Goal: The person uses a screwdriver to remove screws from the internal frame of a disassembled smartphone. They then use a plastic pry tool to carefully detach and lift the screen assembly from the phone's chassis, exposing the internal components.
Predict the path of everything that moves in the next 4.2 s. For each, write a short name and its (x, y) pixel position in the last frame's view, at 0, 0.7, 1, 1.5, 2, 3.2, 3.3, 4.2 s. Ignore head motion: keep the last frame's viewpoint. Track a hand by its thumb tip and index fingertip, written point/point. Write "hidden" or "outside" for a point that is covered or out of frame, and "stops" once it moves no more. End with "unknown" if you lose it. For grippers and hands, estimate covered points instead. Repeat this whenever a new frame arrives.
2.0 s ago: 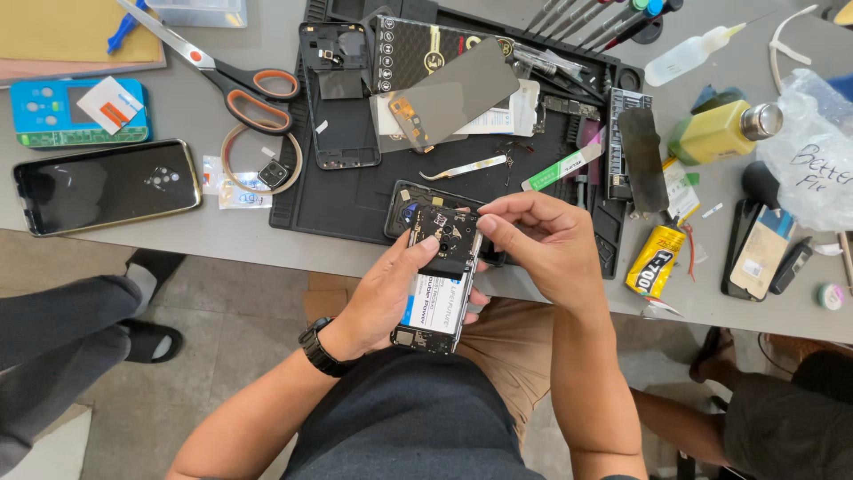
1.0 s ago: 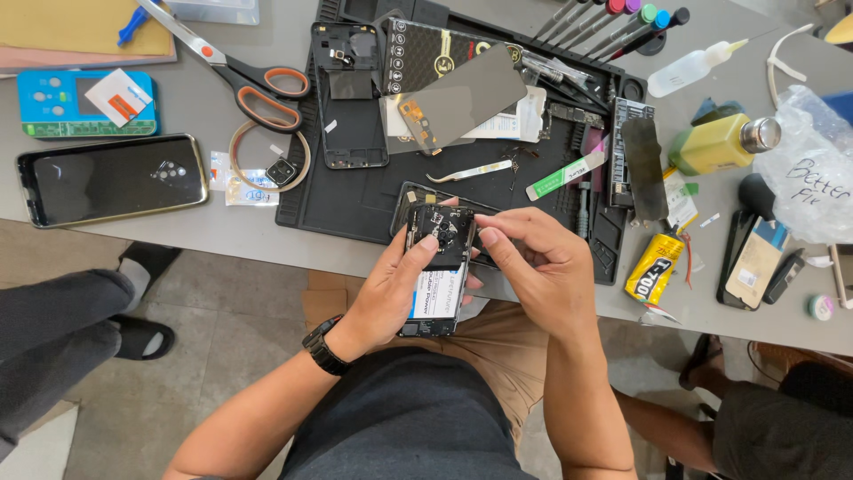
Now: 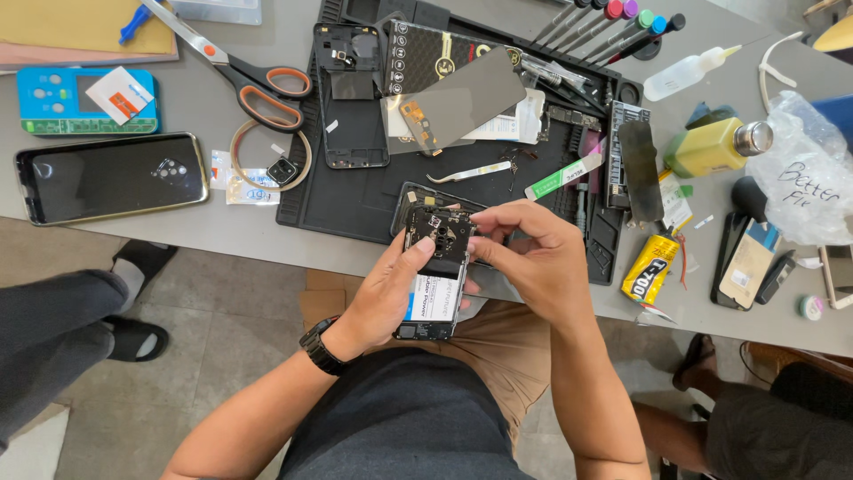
left hand: (431, 242)/(453, 237) (434, 244)/(456, 242) (434, 239)/(456, 230) (425, 228)/(451, 230) (429, 223)/(454, 221) (437, 232)/(462, 230) (440, 232)/(468, 232) (436, 247)/(461, 211)
right hand: (465, 241)/(477, 218) (470, 245)/(473, 225) (472, 241)/(478, 220) (513, 226)/(504, 214) (500, 246)/(504, 222) (497, 229)/(500, 224) (488, 230)/(491, 221) (474, 231)/(481, 223)

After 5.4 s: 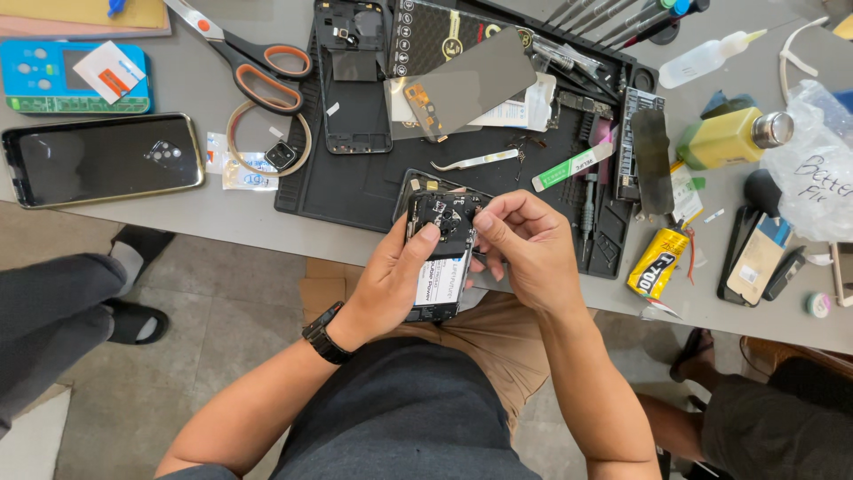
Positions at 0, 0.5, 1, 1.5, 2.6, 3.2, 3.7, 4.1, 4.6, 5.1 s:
opened smartphone with exposed battery: (439, 257) (438, 260) (440, 265) (446, 267) (438, 267) (376, 219) (363, 204) (364, 208) (368, 218) (371, 222)
dark gray precision screwdriver: (588, 213) (588, 213) (588, 213) (588, 213) (588, 213) (585, 199) (584, 193) (627, 186) (486, 203) (489, 205)
left hand: (437, 226)/(464, 222) (433, 221)/(460, 215) (438, 227)/(467, 221) (444, 232)/(470, 222) (446, 225)/(472, 206) (370, 179)/(391, 177) (356, 160)/(375, 164) (350, 166)/(381, 157) (356, 180)/(384, 159) (361, 183)/(386, 154)
right hand: (480, 216)/(485, 218) (473, 227)/(477, 212) (486, 235)/(484, 221) (495, 233)/(504, 219) (473, 226)/(481, 201) (567, 188)/(574, 186) (578, 210)/(593, 189) (635, 188)/(635, 181) (483, 219)/(552, 177) (486, 217)/(557, 173)

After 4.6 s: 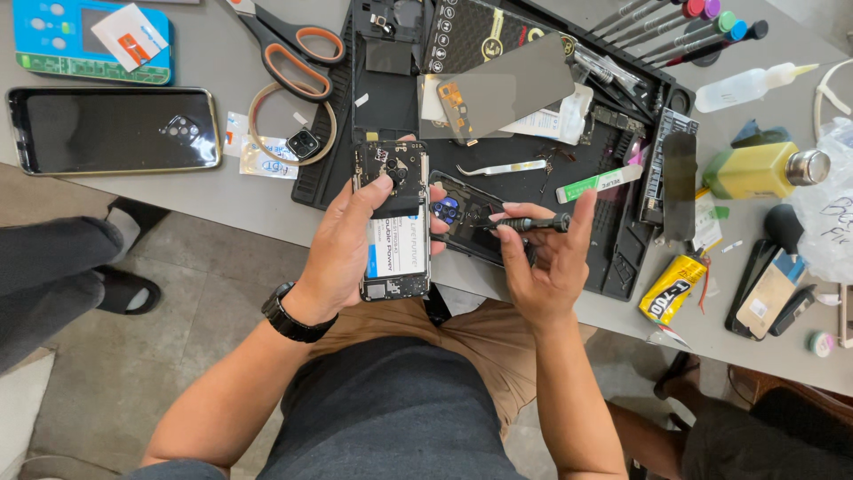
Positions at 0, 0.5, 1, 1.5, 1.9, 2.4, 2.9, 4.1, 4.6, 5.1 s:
opened smartphone with exposed battery: (393, 220) (395, 224) (435, 258) (438, 261) (438, 263) (438, 263) (437, 261) (422, 256) (429, 261) (438, 270)
dark gray precision screwdriver: (529, 223) (532, 224) (570, 221) (564, 217) (560, 216) (559, 216) (604, 216) (551, 214) (595, 222) (535, 229)
left hand: (387, 180)/(414, 159) (392, 184)/(417, 155) (438, 218)/(464, 197) (442, 222)/(469, 197) (442, 223)/(470, 207) (441, 224)/(469, 201) (437, 220)/(480, 218) (423, 221)/(448, 184) (434, 225)/(462, 193) (444, 239)/(464, 193)
right hand: (508, 231)/(590, 197) (511, 229)/(594, 193) (563, 226)/(659, 200) (556, 222)/(647, 197) (553, 221)/(642, 194) (551, 221)/(639, 194) (604, 222)/(696, 197) (524, 230)/(539, 207) (574, 225)/(569, 217) (465, 235)/(475, 218)

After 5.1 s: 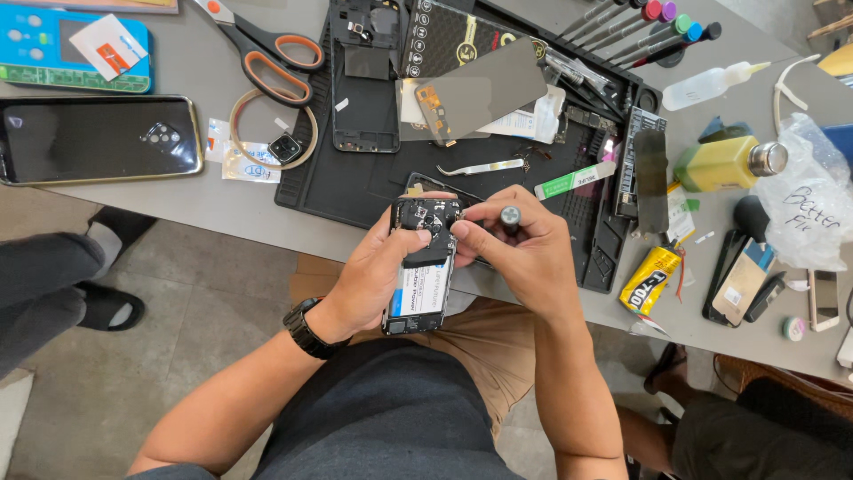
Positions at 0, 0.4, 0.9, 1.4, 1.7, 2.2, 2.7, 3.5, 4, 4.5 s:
opened smartphone with exposed battery: (421, 265) (424, 269) (424, 272) (424, 280) (424, 283) (397, 259) (410, 265) (428, 280) stops
dark gray precision screwdriver: (510, 220) (513, 218) (510, 215) (507, 215) (517, 215) (597, 217) (555, 220) (559, 231) (540, 229) (536, 228)
left hand: (426, 235)/(445, 191) (436, 236)/(456, 192) (438, 240)/(459, 200) (438, 256)/(462, 214) (437, 254)/(466, 212) (403, 226)/(441, 184) (419, 232)/(456, 195) (439, 245)/(479, 224) stops
right hand: (445, 230)/(455, 213) (452, 233)/(462, 230) (453, 236)/(468, 227) (447, 254)/(467, 227) (466, 255)/(484, 216) (578, 213)/(660, 185) (537, 222)/(616, 193) (547, 236)/(630, 209) (534, 236)/(616, 213) (531, 234)/(613, 210)

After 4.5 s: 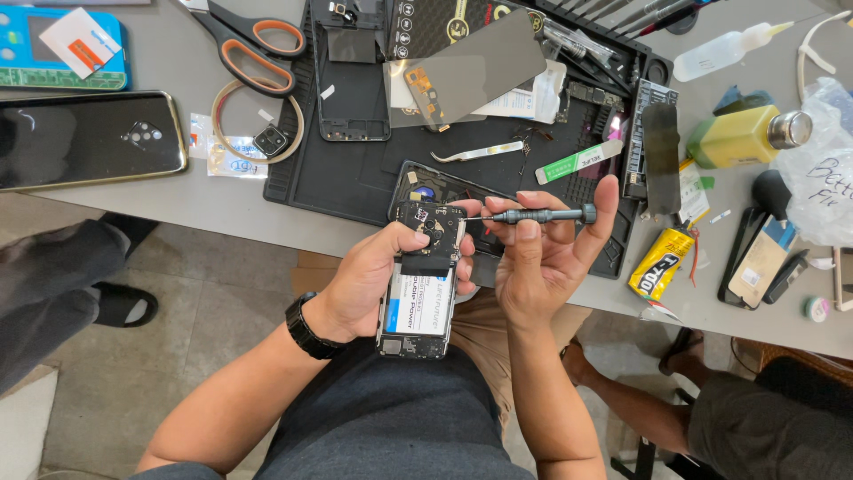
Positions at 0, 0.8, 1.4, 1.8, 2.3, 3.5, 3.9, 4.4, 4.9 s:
opened smartphone with exposed battery: (421, 280) (420, 276) (416, 274) (414, 273) (415, 273) (381, 248) (393, 255) (409, 264) (416, 269)
dark gray precision screwdriver: (536, 216) (531, 226) (496, 228) (488, 222) (484, 224) (559, 202) (545, 199) (562, 223) (524, 239)
left hand: (432, 237)/(476, 217) (431, 237)/(470, 209) (429, 239)/(467, 204) (424, 238)/(462, 208) (423, 239)/(463, 207) (367, 205)/(424, 167) (352, 182)/(436, 188) (374, 191)/(452, 193) (381, 191)/(460, 195)
right hand: (531, 222)/(618, 194) (513, 233)/(616, 205) (495, 234)/(525, 206) (487, 232)/(504, 194) (492, 232)/(507, 209) (542, 204)/(632, 166) (528, 200)/(608, 158) (559, 228)/(649, 193) (516, 246)/(596, 212)

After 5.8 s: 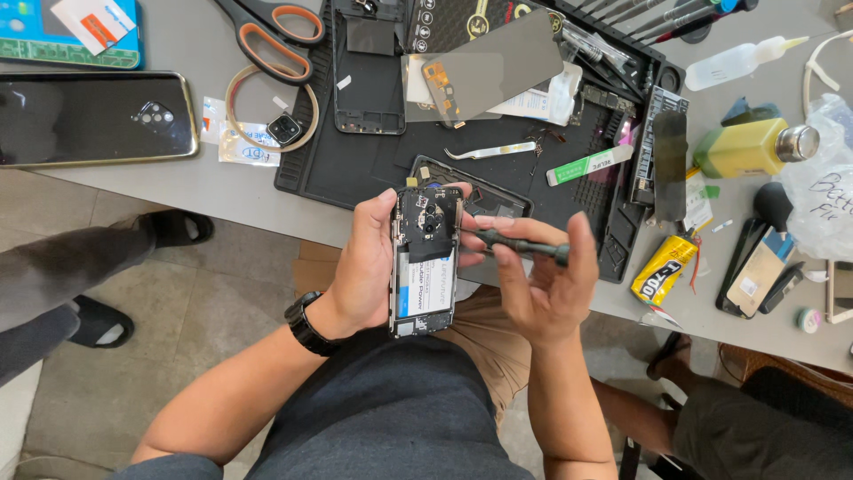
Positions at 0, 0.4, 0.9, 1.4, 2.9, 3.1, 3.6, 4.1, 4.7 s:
opened smartphone with exposed battery: (425, 261) (424, 259) (424, 257) (428, 264) (409, 224) (394, 209) (419, 218) (418, 222) (376, 216)
dark gray precision screwdriver: (521, 245) (487, 237) (492, 235) (497, 241) (632, 182) (649, 199) (571, 207) (578, 204) (550, 194)
left hand: (394, 192)/(468, 189) (393, 188)/(467, 183) (393, 185)/(469, 182) (433, 237)/(473, 190) (408, 207)/(439, 185) (392, 198)/(419, 168) (361, 159)/(455, 175) (353, 165)/(450, 178) (293, 157)/(412, 170)
right hand: (507, 251)/(583, 224) (486, 247)/(504, 238) (494, 241)/(505, 209) (503, 257)/(507, 238) (611, 169)/(610, 138) (625, 186)/(643, 160) (561, 204)/(627, 172) (568, 202)/(633, 170) (526, 206)/(528, 193)

